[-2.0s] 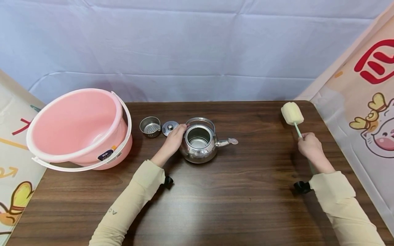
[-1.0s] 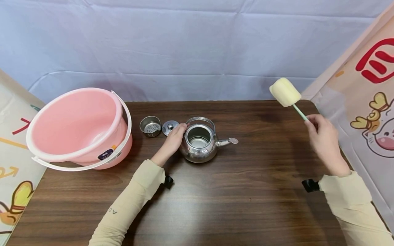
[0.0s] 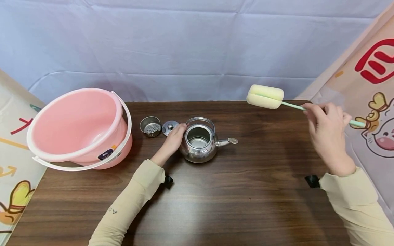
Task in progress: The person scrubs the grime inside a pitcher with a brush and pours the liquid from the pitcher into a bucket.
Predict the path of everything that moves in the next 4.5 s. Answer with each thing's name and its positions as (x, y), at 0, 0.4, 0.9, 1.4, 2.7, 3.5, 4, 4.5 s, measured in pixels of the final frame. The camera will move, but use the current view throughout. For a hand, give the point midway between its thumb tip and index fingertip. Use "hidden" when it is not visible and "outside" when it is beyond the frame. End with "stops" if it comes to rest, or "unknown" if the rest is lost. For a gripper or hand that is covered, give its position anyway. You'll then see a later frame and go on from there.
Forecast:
yellow sponge brush with mint green handle: (297, 107) (292, 105) (280, 102) (270, 103) (248, 113) (239, 119) (235, 120) (231, 120)
right hand: (308, 109) (304, 105) (292, 104) (281, 104) (260, 112) (250, 116) (246, 117) (242, 117)

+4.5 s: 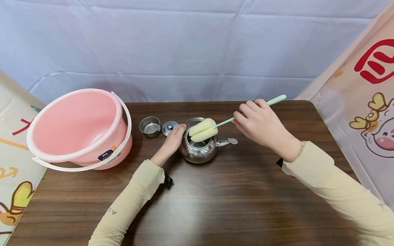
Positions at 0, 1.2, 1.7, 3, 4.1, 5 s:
yellow sponge brush with mint green handle: (230, 120) (221, 128) (222, 129) (219, 130) (212, 129) (218, 130)
right hand: (242, 117) (232, 125) (233, 125) (229, 126) (222, 125) (227, 126)

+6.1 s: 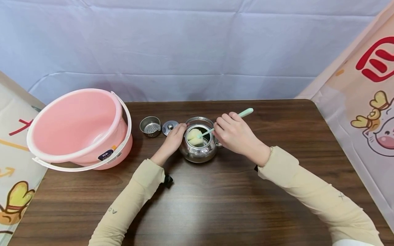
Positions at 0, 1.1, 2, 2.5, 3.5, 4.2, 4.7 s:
yellow sponge brush with mint green handle: (212, 130) (217, 130) (211, 128) (211, 132) (220, 132) (216, 127) (212, 128)
right hand: (220, 127) (228, 125) (221, 125) (220, 128) (229, 128) (225, 124) (221, 126)

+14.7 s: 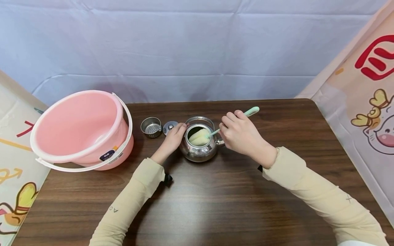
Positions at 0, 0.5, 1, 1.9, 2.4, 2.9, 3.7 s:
yellow sponge brush with mint green handle: (217, 131) (216, 134) (209, 134) (213, 127) (215, 128) (210, 128) (214, 133)
right hand: (228, 127) (226, 131) (220, 131) (223, 126) (225, 126) (220, 126) (223, 130)

